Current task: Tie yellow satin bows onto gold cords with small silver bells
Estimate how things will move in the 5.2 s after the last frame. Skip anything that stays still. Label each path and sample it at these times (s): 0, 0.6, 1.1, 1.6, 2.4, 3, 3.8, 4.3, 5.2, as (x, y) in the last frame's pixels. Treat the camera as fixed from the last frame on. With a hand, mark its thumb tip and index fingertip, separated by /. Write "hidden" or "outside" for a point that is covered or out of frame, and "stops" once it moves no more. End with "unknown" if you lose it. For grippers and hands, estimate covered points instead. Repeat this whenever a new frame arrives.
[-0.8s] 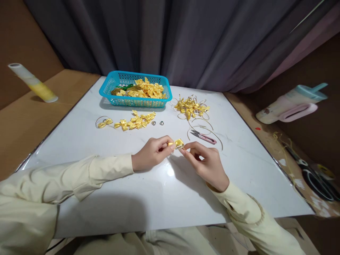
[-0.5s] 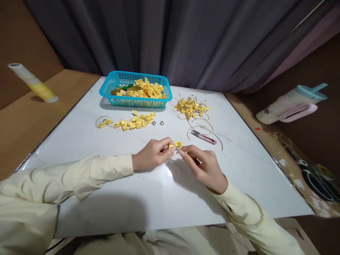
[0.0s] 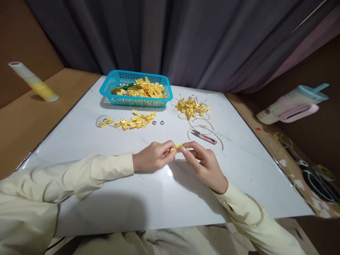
left hand: (175, 153)/(172, 157) (175, 151)/(172, 155) (176, 145)/(172, 151) (176, 147)/(172, 151) (177, 156)/(175, 160) (176, 153)/(173, 158) (174, 151)/(172, 155) stops
right hand: (183, 150)/(181, 154) (185, 158)/(181, 161) (183, 152)/(180, 154) (192, 146)/(193, 150) (186, 157)/(181, 150) (190, 154)/(184, 150) (183, 154)/(185, 164) (182, 153)/(183, 163) (180, 150)/(179, 159)

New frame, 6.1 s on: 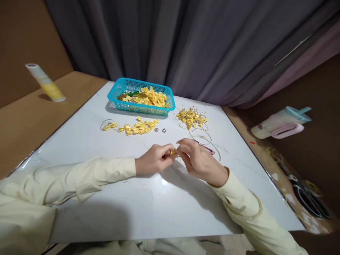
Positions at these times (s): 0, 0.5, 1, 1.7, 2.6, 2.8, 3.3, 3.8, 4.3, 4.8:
yellow satin bow with gold cord and bell: (174, 152) (178, 153) (178, 152) (178, 158) stops
right hand: (182, 152)/(177, 152) (192, 149)/(196, 156) (203, 146)/(216, 159) (187, 140)/(190, 138) (185, 146)/(186, 133) (182, 148)/(191, 128) (187, 144)/(182, 132) (186, 142)/(184, 127) (184, 147)/(179, 137) (184, 147)/(180, 141)

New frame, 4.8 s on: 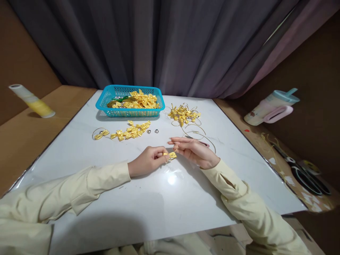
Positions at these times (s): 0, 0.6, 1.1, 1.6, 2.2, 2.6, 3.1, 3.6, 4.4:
right hand: (176, 145)/(171, 139) (178, 148)/(173, 141) (172, 155)/(167, 150) (174, 155)/(171, 149) (175, 154)/(171, 150) (176, 153)/(172, 148) (175, 153)/(172, 148) (174, 154)/(170, 148) (180, 141)/(180, 123)

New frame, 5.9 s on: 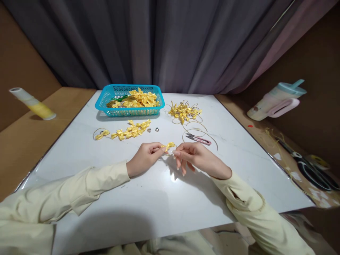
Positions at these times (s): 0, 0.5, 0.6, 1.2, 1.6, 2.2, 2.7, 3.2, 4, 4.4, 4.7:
left hand: (167, 148)/(167, 155) (167, 148)/(166, 155) (167, 148)/(166, 155) (167, 149)/(165, 156) (167, 144)/(163, 152) (167, 143)/(164, 150) (168, 142)/(163, 150) (165, 141)/(164, 150) (165, 144)/(156, 153) (167, 143)/(165, 151) (169, 145)/(166, 153)
right hand: (171, 153)/(176, 160) (171, 153)/(175, 159) (170, 153)/(176, 159) (169, 152)/(175, 159) (168, 150)/(172, 158) (170, 151)/(170, 158) (171, 150)/(170, 157) (171, 150)/(170, 157) (170, 150)/(167, 151) (170, 150)/(168, 153) (171, 151)/(168, 156)

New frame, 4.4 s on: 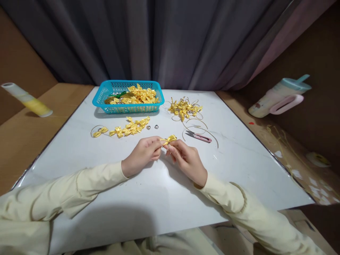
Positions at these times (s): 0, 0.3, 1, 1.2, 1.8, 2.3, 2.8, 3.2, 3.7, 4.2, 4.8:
yellow satin bow with gold cord and bell: (169, 140) (169, 142) (167, 147) (166, 148) (168, 150) (167, 152) (168, 155) (169, 157) (171, 158) (170, 157) (168, 155)
left hand: (166, 140)/(165, 149) (168, 143)/(166, 151) (165, 149)/(165, 156) (165, 151)/(166, 157) (166, 151)/(165, 157) (167, 153)/(164, 159) (168, 155)/(164, 162) (169, 158)/(164, 164) (170, 159)/(166, 165) (170, 156)/(165, 163) (168, 157)/(163, 162)
right hand: (170, 148)/(167, 151) (171, 148)/(168, 154) (171, 144)/(170, 128) (167, 146)/(162, 126) (173, 143)/(170, 135) (179, 136)/(181, 132) (182, 133)/(187, 128) (180, 131)/(187, 122) (174, 136)/(174, 130) (170, 150)/(166, 149) (169, 159)/(170, 157)

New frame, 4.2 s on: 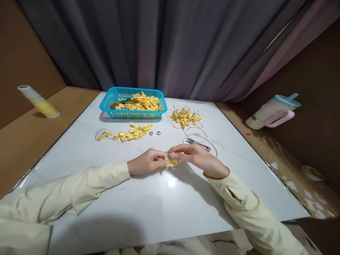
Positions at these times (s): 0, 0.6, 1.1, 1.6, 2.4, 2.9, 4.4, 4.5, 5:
yellow satin bow with gold cord and bell: (172, 163) (170, 162) (170, 158) (169, 158) (166, 145) (166, 146) (169, 144) (169, 144) (170, 147)
left hand: (171, 162)/(166, 169) (169, 163)/(164, 168) (169, 161)/(163, 166) (168, 160)/(166, 167) (164, 150)/(161, 158) (166, 149)/(160, 162) (170, 149)/(162, 161) (170, 148)/(161, 161) (170, 152)/(161, 163)
right hand: (172, 156)/(168, 155) (171, 165)/(171, 163) (172, 162)/(171, 160) (174, 159)/(171, 158) (170, 148)/(170, 155) (167, 155)/(169, 160) (171, 154)/(171, 161) (172, 153)/(171, 154) (174, 150)/(172, 153)

